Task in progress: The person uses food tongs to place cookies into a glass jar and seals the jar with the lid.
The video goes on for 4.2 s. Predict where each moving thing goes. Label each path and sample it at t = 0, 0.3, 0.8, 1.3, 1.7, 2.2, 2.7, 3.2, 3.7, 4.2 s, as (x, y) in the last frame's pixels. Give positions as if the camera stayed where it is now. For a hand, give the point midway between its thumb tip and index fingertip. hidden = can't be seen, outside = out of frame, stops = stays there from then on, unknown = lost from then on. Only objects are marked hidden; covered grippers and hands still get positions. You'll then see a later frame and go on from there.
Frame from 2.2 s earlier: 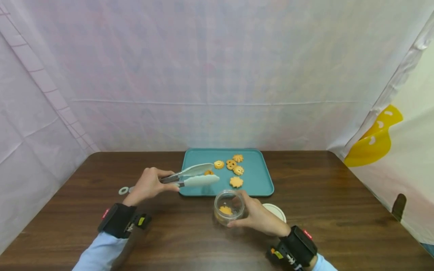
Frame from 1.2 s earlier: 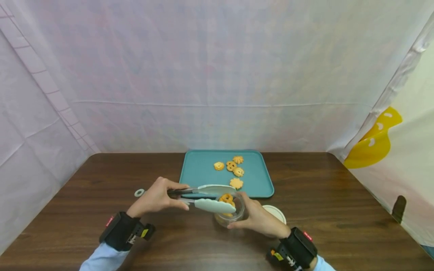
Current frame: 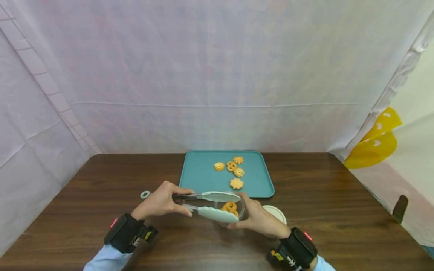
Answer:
metal tongs with mint silicone tips: (203, 204) (203, 204) (202, 205) (202, 206) (201, 203) (200, 189) (198, 184) (204, 184) (209, 186) (207, 187)
left hand: (192, 203) (192, 203) (192, 204) (192, 205) (191, 203) (191, 191) (193, 186) (199, 185) (204, 187) (203, 188)

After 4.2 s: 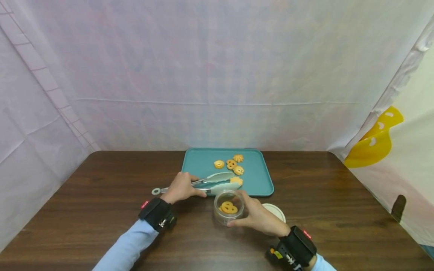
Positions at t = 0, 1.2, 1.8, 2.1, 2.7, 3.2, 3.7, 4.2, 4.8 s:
metal tongs with mint silicone tips: (207, 185) (193, 168) (198, 168) (198, 167) (199, 167) (198, 167) (192, 169) (188, 171) (188, 176)
left hand: (202, 186) (189, 174) (195, 172) (195, 173) (195, 172) (194, 170) (188, 171) (183, 174) (182, 178)

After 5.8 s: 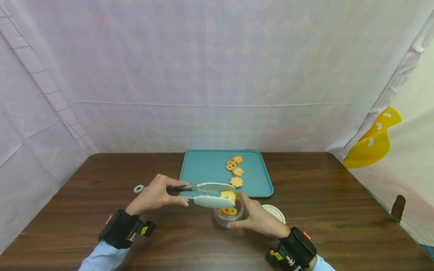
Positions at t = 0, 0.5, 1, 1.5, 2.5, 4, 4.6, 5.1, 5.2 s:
metal tongs with mint silicone tips: (198, 194) (202, 198) (201, 198) (201, 198) (201, 190) (207, 185) (202, 184) (195, 182) (196, 182)
round swirl cookie with dark specks: (228, 196) (231, 201) (231, 200) (230, 198) (227, 209) stops
flower-shaped cookie: (237, 182) (237, 182) (237, 182) (237, 182) (237, 182) (238, 179) (234, 178) (227, 175) (227, 176)
left hand: (188, 194) (192, 197) (192, 199) (192, 199) (194, 191) (204, 186) (199, 186) (191, 183) (192, 183)

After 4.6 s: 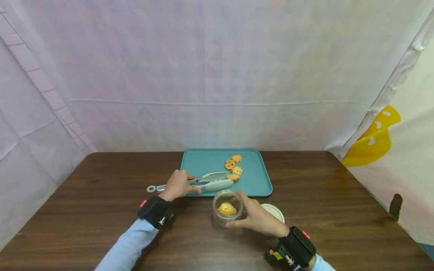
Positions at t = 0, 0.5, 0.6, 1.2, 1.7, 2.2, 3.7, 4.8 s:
metal tongs with mint silicone tips: (201, 184) (194, 182) (194, 182) (202, 180) (202, 180) (199, 180) (191, 179) (198, 191)
flower-shaped cookie: (233, 177) (226, 175) (226, 175) (226, 175) (225, 174) (223, 174) (220, 174) (230, 193)
left hand: (198, 185) (190, 183) (191, 183) (199, 184) (199, 183) (196, 181) (183, 182) (188, 192)

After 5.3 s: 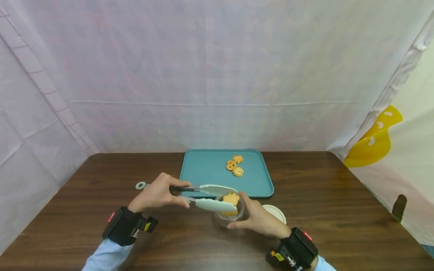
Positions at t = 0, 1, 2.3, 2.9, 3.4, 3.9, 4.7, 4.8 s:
metal tongs with mint silicone tips: (200, 196) (201, 198) (200, 192) (199, 178) (208, 177) (215, 177) (210, 179) (209, 178)
left hand: (190, 195) (191, 198) (191, 193) (195, 180) (204, 179) (210, 179) (206, 180) (205, 179)

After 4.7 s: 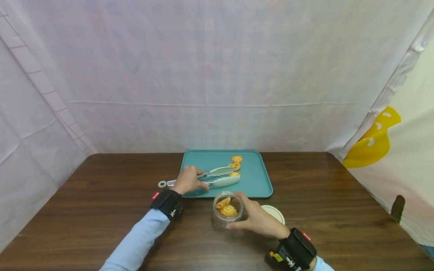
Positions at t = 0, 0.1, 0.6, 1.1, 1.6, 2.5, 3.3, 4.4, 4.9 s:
metal tongs with mint silicone tips: (209, 179) (208, 179) (202, 178) (196, 178) (192, 179) (191, 184) (195, 194) (197, 198) (197, 198)
round swirl cookie with dark chips: (235, 175) (233, 175) (229, 175) (224, 174) (221, 175) (226, 182) (230, 197) (231, 202) (231, 202)
left hand: (205, 180) (204, 180) (198, 179) (192, 179) (187, 181) (185, 186) (185, 194) (188, 198) (188, 198)

